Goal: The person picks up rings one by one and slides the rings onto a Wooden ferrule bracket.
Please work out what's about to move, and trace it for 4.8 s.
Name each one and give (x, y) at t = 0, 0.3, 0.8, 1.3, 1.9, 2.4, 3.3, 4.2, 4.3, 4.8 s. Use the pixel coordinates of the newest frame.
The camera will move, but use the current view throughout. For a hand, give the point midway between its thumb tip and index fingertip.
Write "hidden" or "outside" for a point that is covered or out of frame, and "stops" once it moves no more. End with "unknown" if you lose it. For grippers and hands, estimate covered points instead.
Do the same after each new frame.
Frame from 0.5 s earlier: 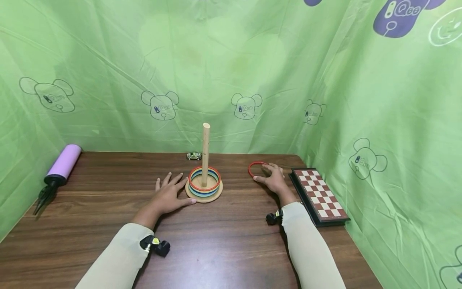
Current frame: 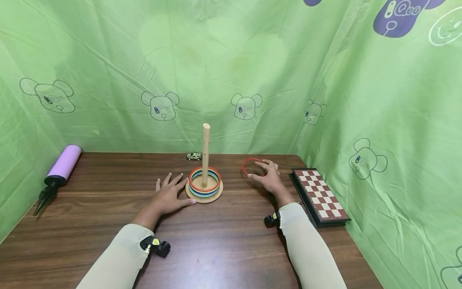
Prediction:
red plastic ring: (253, 168) (250, 164) (242, 159) (237, 150) (235, 135) (223, 126) (206, 155) (205, 175) stops
right hand: (251, 169) (246, 167) (237, 162) (233, 153) (231, 138) (219, 130) (205, 156) (202, 177) stops

